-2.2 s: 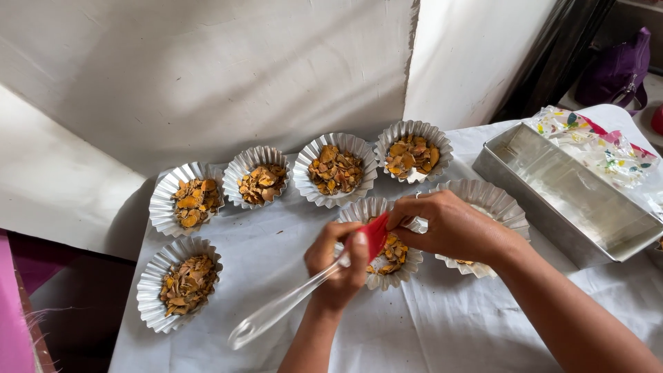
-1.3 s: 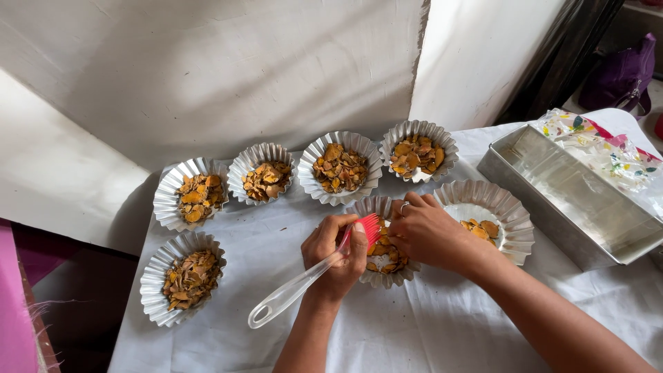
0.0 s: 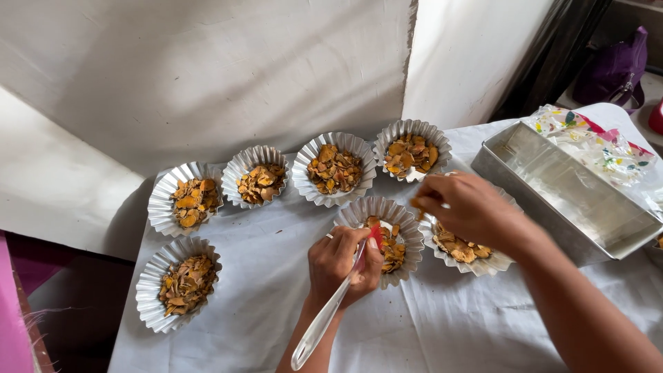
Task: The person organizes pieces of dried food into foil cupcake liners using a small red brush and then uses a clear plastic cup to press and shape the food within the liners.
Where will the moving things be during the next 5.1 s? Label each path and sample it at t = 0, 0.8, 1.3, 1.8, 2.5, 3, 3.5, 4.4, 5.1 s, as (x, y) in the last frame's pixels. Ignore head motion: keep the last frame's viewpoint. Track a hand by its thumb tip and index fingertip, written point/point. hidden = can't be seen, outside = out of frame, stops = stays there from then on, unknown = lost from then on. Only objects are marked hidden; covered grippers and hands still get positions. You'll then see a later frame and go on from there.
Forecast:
red silicone brush with clear handle: (341, 291) (330, 285) (333, 279) (315, 276) (327, 280) (341, 285) (332, 282) stops
left hand: (369, 241)/(369, 235) (353, 231)/(353, 226) (370, 239)/(368, 230) (344, 229)/(341, 221) (343, 234)/(340, 226) (367, 236)/(365, 231) (357, 230)/(355, 224) stops
right hand: (415, 201)/(422, 209) (385, 249)/(392, 242) (394, 216)/(385, 207) (410, 224)/(404, 212) (387, 223)/(384, 226) (412, 212)/(415, 214) (386, 241)/(393, 231) (448, 229)/(462, 232) (388, 254)/(391, 251)

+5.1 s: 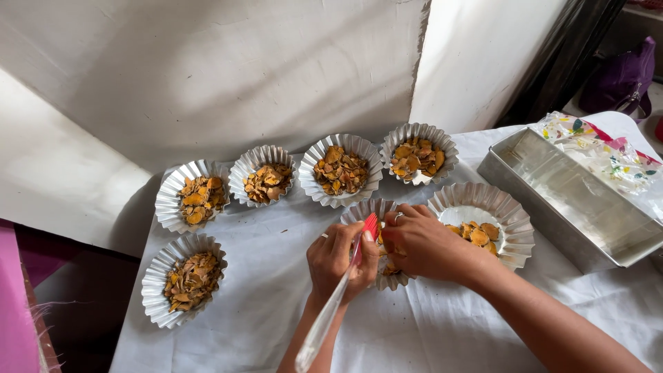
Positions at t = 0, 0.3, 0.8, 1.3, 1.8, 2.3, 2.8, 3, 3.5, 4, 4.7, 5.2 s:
red silicone brush with clear handle: (341, 287) (315, 268) (329, 277) (328, 276) (328, 279) (332, 285) (334, 289) (327, 287) (327, 286) (335, 289) (336, 283) (338, 283)
left hand: (366, 233)/(365, 226) (348, 229)/(353, 226) (370, 240)/(371, 232) (357, 231)/(356, 226) (360, 230)/(359, 225) (363, 234)/(365, 231) (365, 235)/(365, 231) (353, 230)/(353, 225) (353, 230)/(352, 223) (365, 243)/(361, 234) (361, 232)/(359, 225) (360, 230)/(359, 223)
right hand: (393, 258)/(396, 254) (402, 242)/(399, 241) (402, 241)/(412, 246) (438, 232)/(438, 211) (398, 253)/(401, 247) (392, 236)/(386, 229) (399, 240)/(394, 228) (442, 238)/(436, 229) (389, 237)/(391, 235) (390, 237)/(392, 235) (436, 237)/(446, 233) (377, 250)/(379, 242)

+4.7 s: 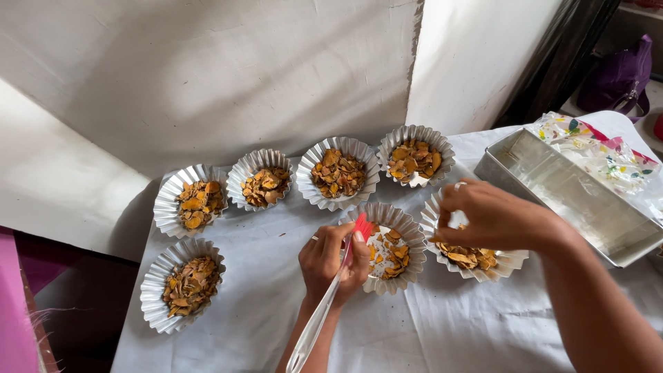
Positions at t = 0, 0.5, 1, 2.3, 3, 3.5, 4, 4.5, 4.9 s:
right hand: (433, 238)/(442, 234) (375, 252)/(377, 244) (388, 236)/(387, 233) (399, 249)/(414, 248) (436, 228)/(450, 236) (388, 242)/(400, 233) (388, 229)/(390, 230) (412, 215)/(420, 219) (408, 241)/(410, 233)

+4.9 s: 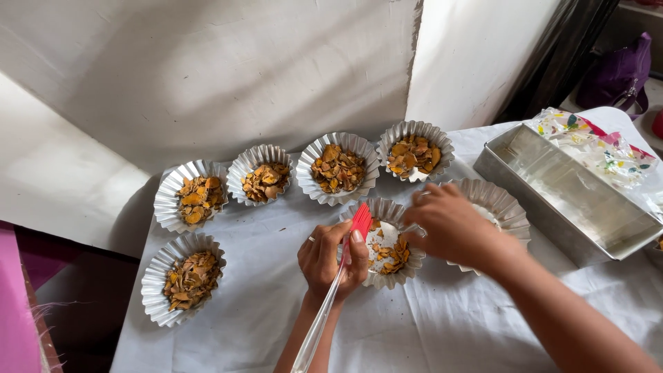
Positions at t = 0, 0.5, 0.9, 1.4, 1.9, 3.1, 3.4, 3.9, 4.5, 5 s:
red silicone brush with clear handle: (335, 284) (338, 285) (347, 293) (347, 292) (332, 283) stops
left hand: (355, 233)/(353, 224) (358, 234)/(357, 225) (375, 246)/(373, 236) (378, 240)/(377, 234) (355, 230)/(353, 223) (365, 232)/(363, 226) (359, 231)/(357, 225) (361, 229)/(361, 222) (359, 230)/(359, 223) (358, 240)/(358, 233)
right hand: (409, 241)/(410, 233) (393, 251)/(402, 250) (388, 224)/(384, 223) (392, 223)/(385, 222) (442, 224)/(450, 220) (395, 219)/(397, 230) (456, 231)/(475, 238) (407, 251)/(411, 243) (393, 243)/(393, 244) (393, 222)/(392, 221)

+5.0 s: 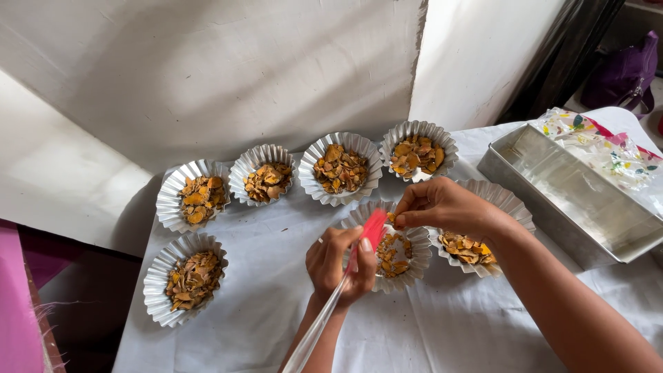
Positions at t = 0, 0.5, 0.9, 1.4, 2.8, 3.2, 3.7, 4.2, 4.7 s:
red silicone brush with clear handle: (339, 288) (333, 283) (328, 282) (327, 283) (342, 280) (339, 280) (333, 285) (348, 276) (347, 279)
left hand: (362, 241)/(361, 234) (357, 230)/(355, 224) (353, 226)/(353, 218) (352, 224)/(352, 217) (366, 228)/(364, 224) (364, 224)/(364, 219) (354, 234)/(354, 222) (369, 225)/(368, 222) (371, 226)/(369, 220)
right hand: (397, 222)/(396, 222) (471, 230)/(475, 235) (377, 258)/(370, 250) (394, 259)/(389, 244) (473, 229)/(482, 232) (392, 246)/(392, 235) (387, 230)/(385, 223) (454, 231)/(472, 238) (406, 253)/(407, 240)

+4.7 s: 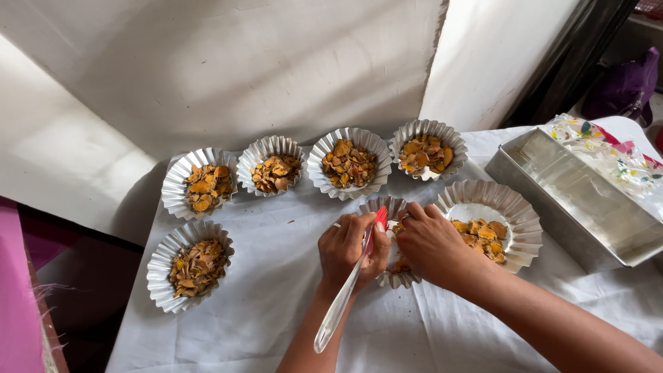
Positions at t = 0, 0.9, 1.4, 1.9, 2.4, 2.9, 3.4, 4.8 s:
red silicone brush with clear handle: (352, 277) (328, 274) (331, 273) (334, 273) (333, 271) (333, 278) (348, 287) (365, 243)
left hand: (378, 225)/(377, 219) (365, 223)/(368, 219) (366, 224)/(366, 218) (368, 220)/(369, 215) (366, 220)/(367, 216) (367, 226)/(369, 218) (384, 242)/(382, 235) (391, 232)/(388, 227)
right hand: (407, 254)/(410, 241) (406, 231)/(402, 224) (449, 222)/(443, 222) (412, 253)/(407, 238) (407, 249)/(410, 251) (405, 232)/(397, 224) (408, 219)/(404, 221) (463, 207)/(456, 206)

